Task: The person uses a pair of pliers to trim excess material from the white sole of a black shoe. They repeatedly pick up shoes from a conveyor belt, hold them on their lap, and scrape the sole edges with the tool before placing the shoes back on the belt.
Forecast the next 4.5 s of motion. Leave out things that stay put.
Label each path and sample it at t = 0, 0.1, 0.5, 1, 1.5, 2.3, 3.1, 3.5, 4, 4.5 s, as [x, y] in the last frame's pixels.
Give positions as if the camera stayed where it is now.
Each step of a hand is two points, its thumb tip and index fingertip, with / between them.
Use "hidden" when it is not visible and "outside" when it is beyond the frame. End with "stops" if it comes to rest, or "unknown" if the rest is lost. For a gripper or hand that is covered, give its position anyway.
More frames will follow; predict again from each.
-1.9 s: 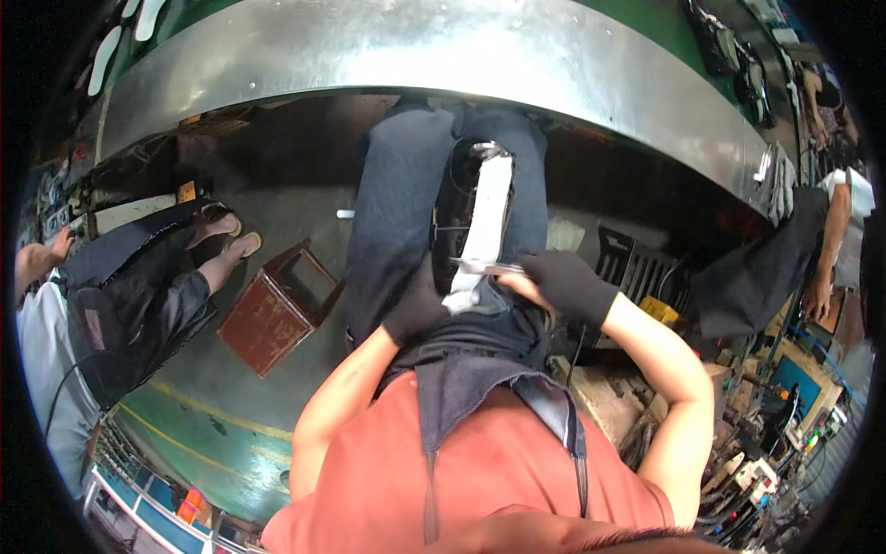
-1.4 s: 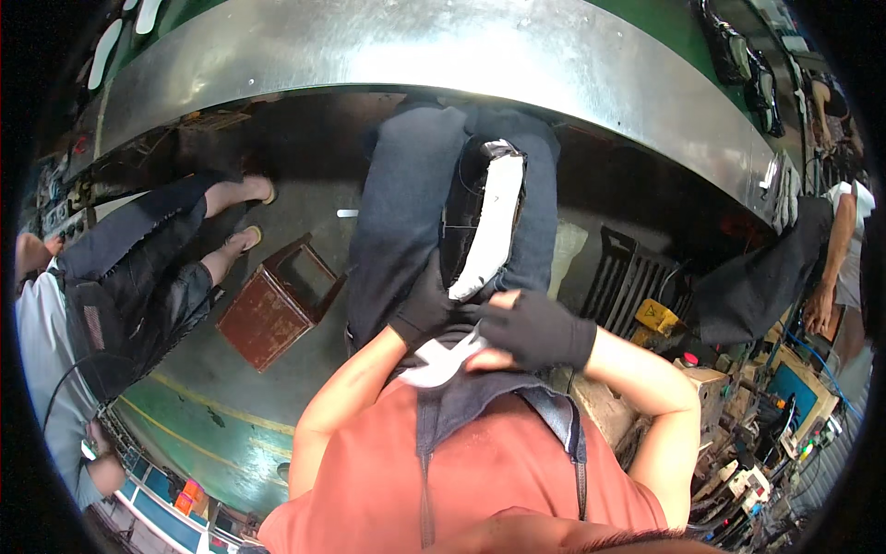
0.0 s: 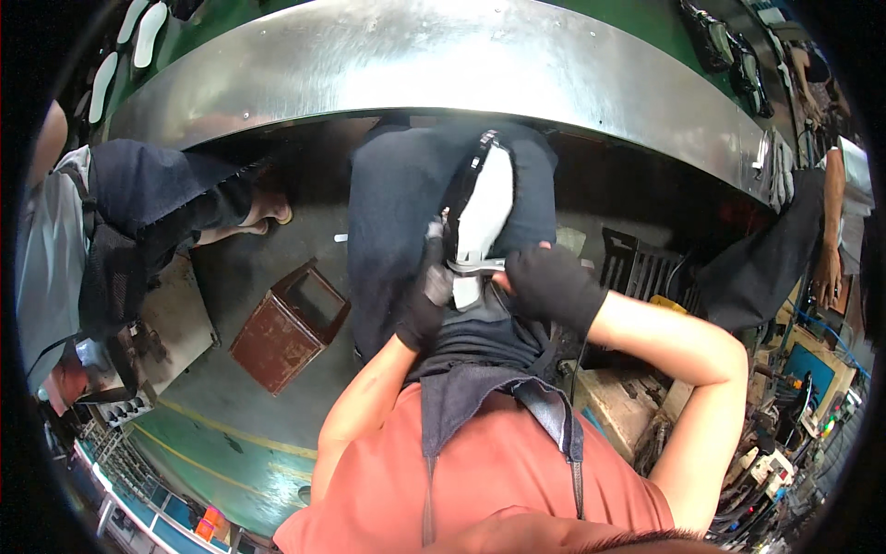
metal lasting pliers: [485, 267] [492, 260] [461, 310] [495, 238] [443, 333] [504, 237] [542, 257] [542, 252] [546, 246] [479, 280]
black shoe with white sole: [480, 205] [472, 204] [465, 195] [478, 209] [485, 201] [483, 212] outside stops
black shoe with white sole: hidden hidden hidden hidden hidden outside outside outside [379, 223] [456, 213]
left hand: [469, 254]/[441, 215] [434, 238]/[440, 210] [458, 231]/[443, 196] [434, 198]/[479, 209] [486, 230]/[468, 185] [474, 240]/[463, 205] [607, 55]/[608, 27] outside [385, 203]/[370, 150] [450, 148]/[493, 169]
right hand: [498, 282]/[522, 273] [509, 271]/[525, 256] [477, 318]/[489, 291] [504, 255]/[516, 267] [470, 345]/[484, 308] [528, 263]/[533, 258] [551, 263]/[525, 285] [550, 260]/[523, 281] [553, 257]/[528, 279] [502, 264]/[466, 275]

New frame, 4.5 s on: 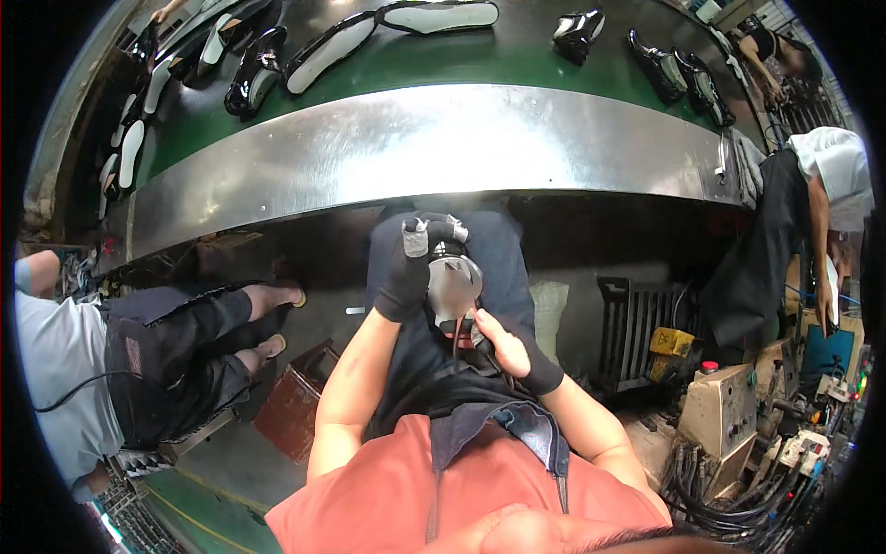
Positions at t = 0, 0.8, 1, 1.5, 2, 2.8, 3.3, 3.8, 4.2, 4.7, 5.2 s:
metal lasting pliers: [464, 330] [468, 284] [458, 277] [476, 287] [473, 362] [487, 279] [503, 284] [491, 314] [489, 302] [455, 333] [491, 341]
black shoe with white sole: [451, 284] [452, 285] [446, 282] [460, 298] [457, 329] [479, 301] [483, 303] [485, 305] [475, 304] [473, 288] [481, 296]
left hand: [418, 226]/[459, 238] [415, 223]/[452, 232] [417, 222]/[452, 229] [428, 231]/[464, 238] [364, 301]/[435, 263] [445, 281]/[429, 260] [461, 317]/[441, 292] [453, 322]/[442, 290] [448, 307]/[438, 280] [469, 292]/[424, 260] [467, 345]/[438, 315]
right hand: [480, 313]/[453, 327] [471, 301]/[464, 326] [459, 299]/[454, 311] [479, 297]/[476, 325] [469, 363]/[462, 349] [491, 287]/[483, 319] [506, 288]/[494, 308] [500, 325]/[490, 341] [499, 312]/[522, 307] [480, 345]/[499, 316] [509, 349]/[523, 351]

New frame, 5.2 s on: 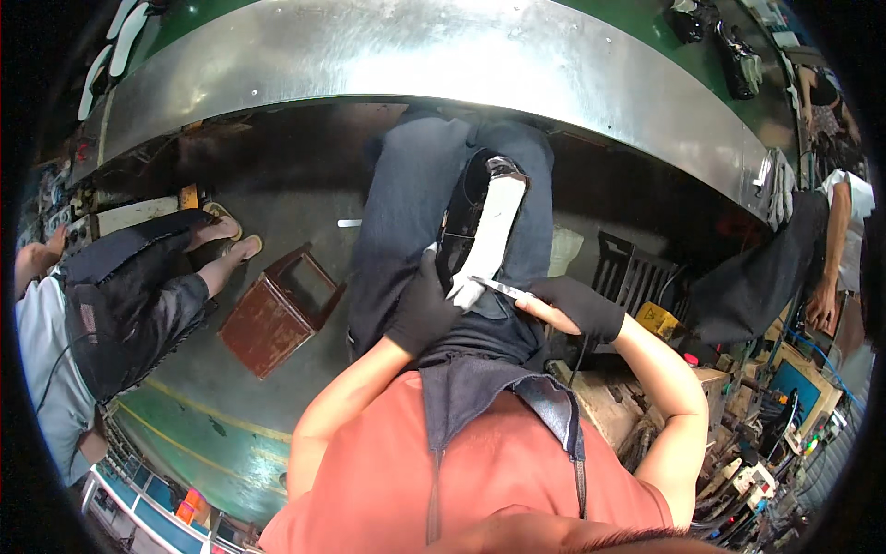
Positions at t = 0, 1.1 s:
left hand: [471, 287]/[442, 245] [447, 278]/[431, 261]

